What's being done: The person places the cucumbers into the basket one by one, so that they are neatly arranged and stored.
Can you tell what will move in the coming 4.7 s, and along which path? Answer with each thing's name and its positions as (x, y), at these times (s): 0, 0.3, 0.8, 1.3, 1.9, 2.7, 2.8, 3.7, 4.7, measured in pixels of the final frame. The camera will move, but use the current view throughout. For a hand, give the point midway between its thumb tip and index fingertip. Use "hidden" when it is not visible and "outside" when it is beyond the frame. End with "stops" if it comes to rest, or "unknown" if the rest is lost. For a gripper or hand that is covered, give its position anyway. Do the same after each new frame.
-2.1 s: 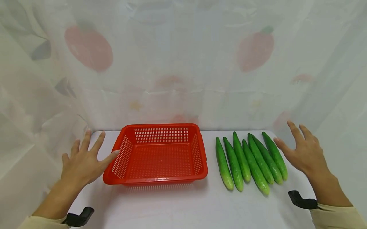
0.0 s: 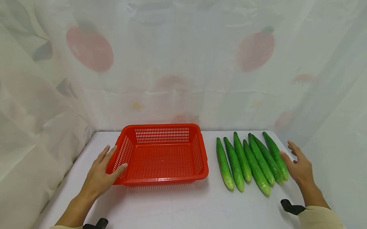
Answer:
green cucumber: (276, 155) (276, 155) (276, 155) (276, 155) (276, 155) (277, 154) (276, 154) (279, 149) (265, 137)
left hand: (116, 156) (117, 158) (118, 162) (115, 166) stops
right hand: (283, 147) (283, 149) (282, 151) (279, 152) (279, 156) (280, 162) (280, 162) (288, 159) (279, 149)

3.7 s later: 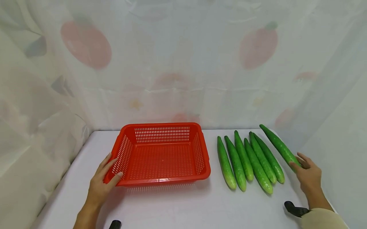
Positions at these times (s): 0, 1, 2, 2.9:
green cucumber: (282, 148) (267, 135) (244, 128) (213, 124)
right hand: (290, 157) (282, 147) (261, 138) (230, 128)

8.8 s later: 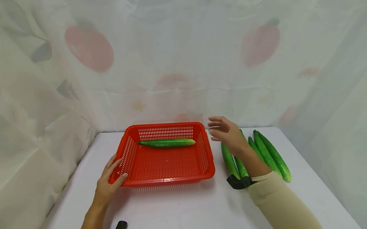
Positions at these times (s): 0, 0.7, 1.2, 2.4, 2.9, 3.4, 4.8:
right hand: (206, 125) (226, 132) (241, 138) (286, 149) (286, 155) (284, 162) (292, 165)

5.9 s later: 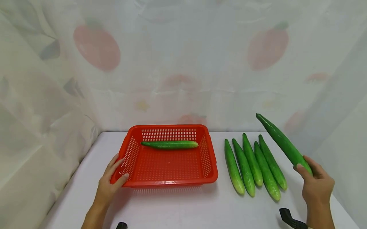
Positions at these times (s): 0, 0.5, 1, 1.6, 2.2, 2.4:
green cucumber: (285, 144) (271, 140) (255, 135) (237, 131) (216, 127) (210, 126)
right hand: (299, 161) (290, 156) (276, 149) (259, 142) (236, 134) (229, 132)

